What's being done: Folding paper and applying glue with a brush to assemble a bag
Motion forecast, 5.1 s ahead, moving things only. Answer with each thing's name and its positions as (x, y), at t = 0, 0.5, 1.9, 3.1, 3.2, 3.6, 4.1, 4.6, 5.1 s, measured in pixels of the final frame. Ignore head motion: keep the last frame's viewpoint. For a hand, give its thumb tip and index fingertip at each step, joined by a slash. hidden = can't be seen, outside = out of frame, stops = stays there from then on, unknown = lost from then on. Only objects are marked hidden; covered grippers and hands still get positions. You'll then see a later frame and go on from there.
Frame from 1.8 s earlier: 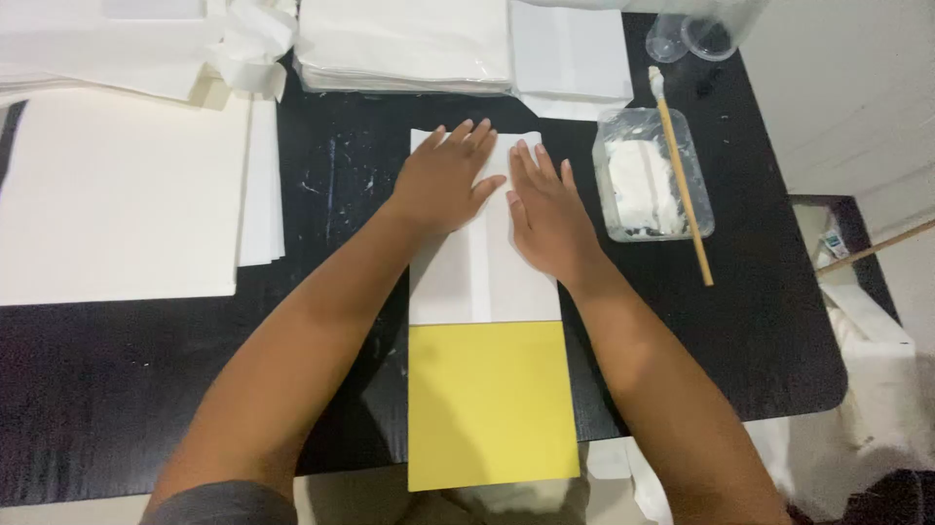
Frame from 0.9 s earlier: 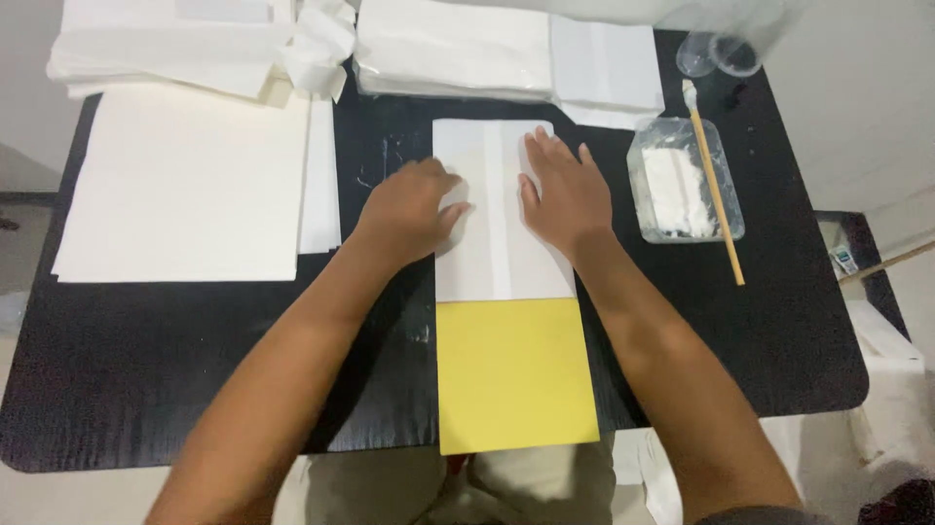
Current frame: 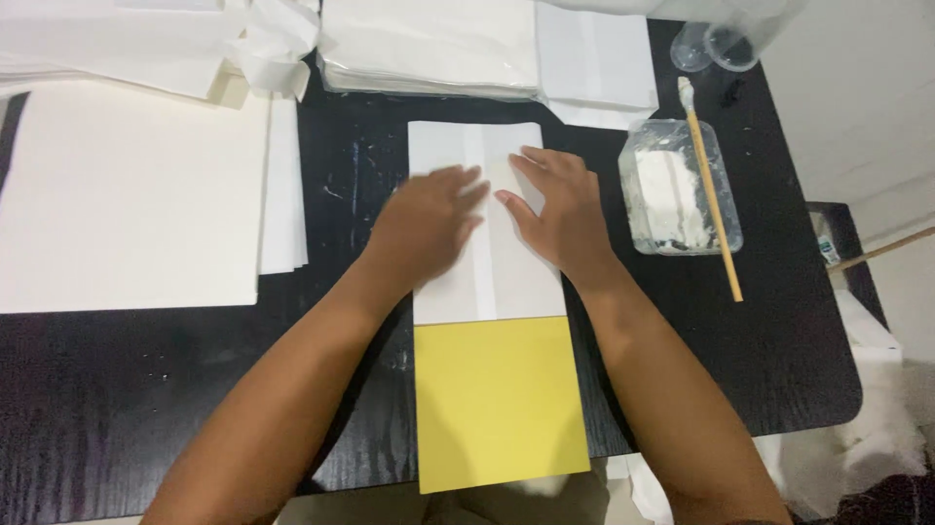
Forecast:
left hand: (476, 217)/(485, 190) (452, 188)/(442, 172) (460, 181)/(454, 162) (466, 221)/(483, 201) (457, 178)/(457, 197) (481, 210)/(479, 196) (489, 176)/(479, 167) (575, 213)/(476, 222) (516, 176)/(484, 233)
right hand: (505, 196)/(514, 160) (514, 188)/(516, 174) (511, 185)/(519, 169) (538, 208)/(527, 159) (537, 206)/(526, 156) (530, 206)/(538, 146) (534, 207)/(543, 147) (537, 212)/(543, 146) (530, 200)/(561, 140)

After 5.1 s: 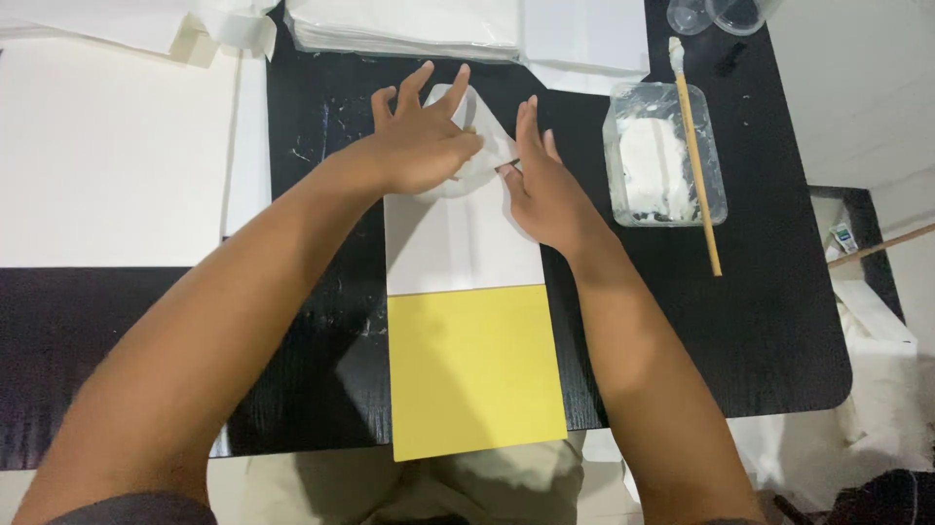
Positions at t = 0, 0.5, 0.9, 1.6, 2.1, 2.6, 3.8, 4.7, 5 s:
left hand: (481, 136)/(450, 196) (506, 141)/(461, 175) (503, 152)/(495, 85) (473, 169)/(462, 159) (429, 154)/(421, 114) (462, 236)/(453, 167) (475, 207)/(456, 205) (484, 230)/(427, 149) (485, 254)/(453, 176)
right hand: (505, 166)/(537, 101) (503, 163)/(537, 118) (507, 159)/(538, 118) (507, 166)/(500, 123) (512, 175)/(498, 128) (474, 167)/(473, 125) (493, 148)/(492, 113) (473, 161)/(476, 118) (466, 178)/(471, 129)

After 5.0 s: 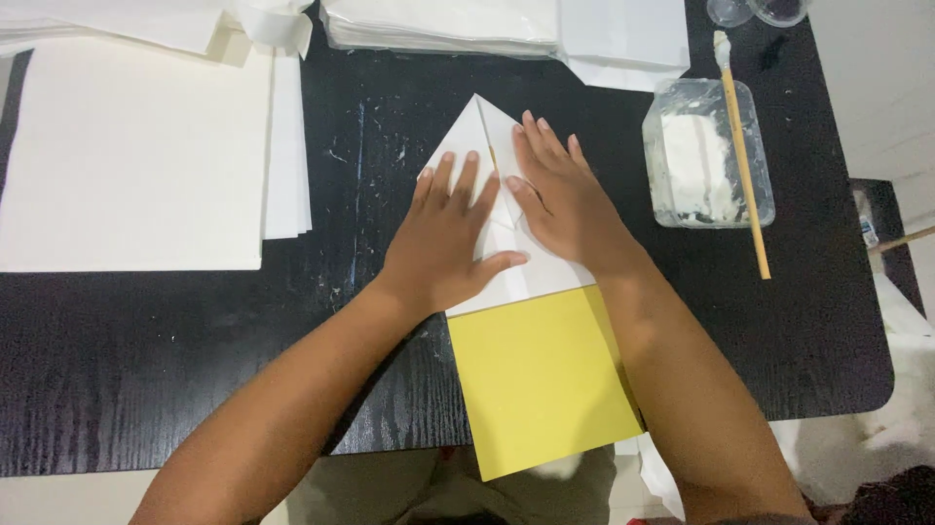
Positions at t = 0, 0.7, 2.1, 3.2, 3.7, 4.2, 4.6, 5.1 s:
left hand: (532, 258)/(495, 177) (519, 252)/(506, 187) (533, 211)/(522, 199) (526, 223)/(524, 186) (530, 257)/(508, 200) (516, 264)/(502, 227) (492, 204)/(483, 197) (529, 225)/(534, 101)
right hand: (509, 179)/(513, 128) (507, 183)/(518, 130) (551, 132)/(557, 98) (544, 148)/(553, 105) (520, 176)/(540, 109) (503, 211)/(521, 133) (497, 222)/(523, 130) (507, 204)/(527, 126)

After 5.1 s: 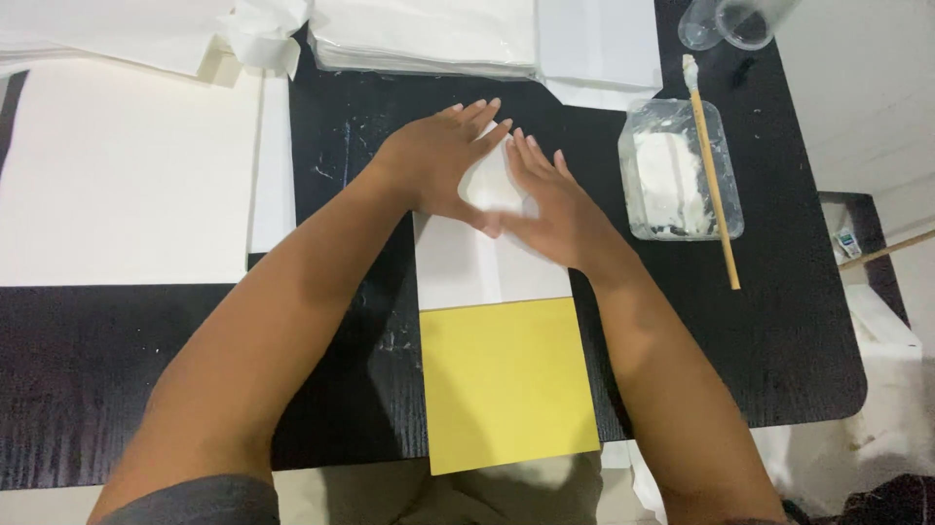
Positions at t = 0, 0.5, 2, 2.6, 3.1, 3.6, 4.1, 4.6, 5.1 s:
white paper bag with yellow card insert: (495, 286) (496, 287) (495, 284) (496, 285) (496, 285) (495, 306) stops
left hand: (507, 240)/(512, 122) (494, 241)/(510, 124) (449, 215)/(466, 197) (460, 228)/(481, 197) (463, 218)/(469, 204) (473, 221)/(477, 208) (471, 206)/(478, 190) (468, 209)/(445, 165) (467, 197)/(439, 162)
right hand: (488, 220)/(506, 145) (506, 203)/(533, 130) (499, 233)/(492, 221) (501, 231)/(484, 208) (494, 231)/(487, 233) (495, 205)/(490, 207) (487, 186)/(488, 188) (518, 170)/(543, 173) (504, 183)/(519, 148)

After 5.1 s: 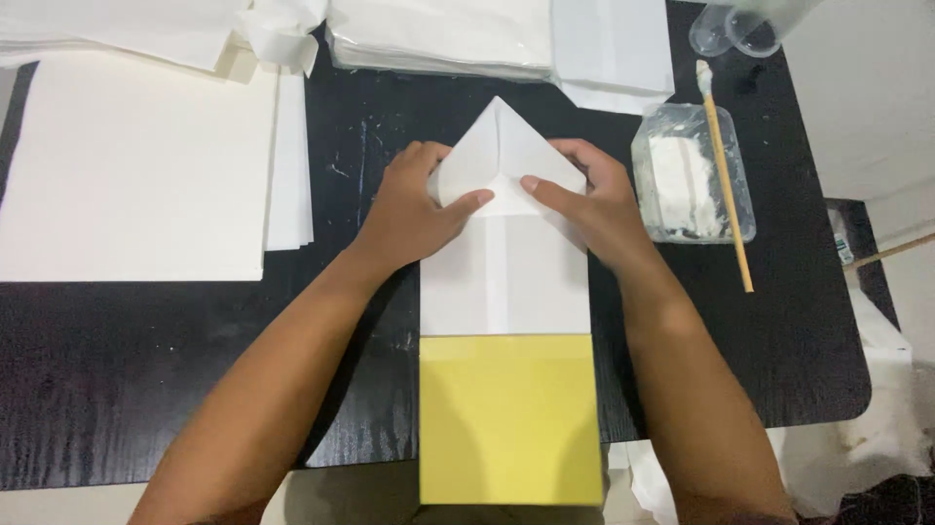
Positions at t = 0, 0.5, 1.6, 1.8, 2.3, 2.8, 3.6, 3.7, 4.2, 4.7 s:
white paper bag with yellow card insert: (505, 306) (504, 292) (520, 312) (516, 305) (528, 323) (517, 366) (517, 369) (519, 363) (535, 342) (527, 351)
left hand: (485, 197)/(456, 161) (486, 199)/(458, 138) (497, 220)/(477, 180) (487, 211)/(467, 175) (505, 234)/(491, 199) (483, 209)/(482, 197) (477, 207)/(485, 200) (482, 198)/(488, 188) (462, 186)/(472, 181) (477, 206)/(496, 184)
right hand: (524, 183)/(537, 149) (514, 185)/(532, 136) (521, 182)/(543, 181) (515, 202)/(536, 171) (514, 198)/(544, 193) (460, 254)/(490, 232) (461, 251)/(491, 231) (467, 247)/(497, 228) (500, 215)/(528, 202) (488, 225)/(515, 212)

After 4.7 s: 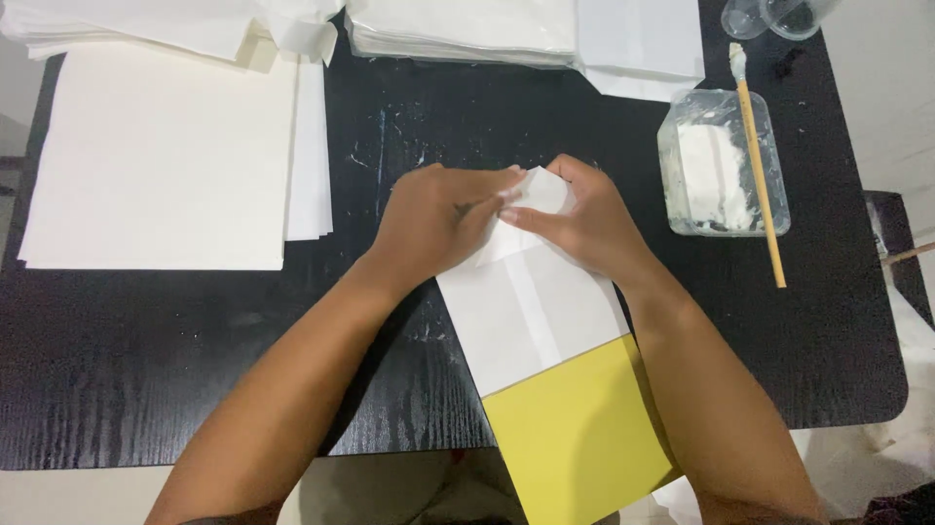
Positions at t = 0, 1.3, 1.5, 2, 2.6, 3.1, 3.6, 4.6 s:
white paper bag with yellow card insert: (548, 344) (546, 337) (544, 350) (538, 368) (547, 336) (550, 340) (547, 322) (515, 299)
left hand: (498, 195)/(519, 172) (510, 207)/(512, 171) (490, 202)/(504, 195) (488, 208)/(501, 209) (490, 177)/(503, 202) (503, 215)/(507, 200) (516, 206)/(486, 131) (495, 204)/(498, 179)
right hand: (509, 215)/(537, 201) (525, 202)/(544, 185) (509, 219)/(526, 200) (484, 242)/(503, 220) (521, 200)/(543, 186) (544, 169)/(549, 188) (552, 169)/(557, 178) (817, 182)/(743, 149)

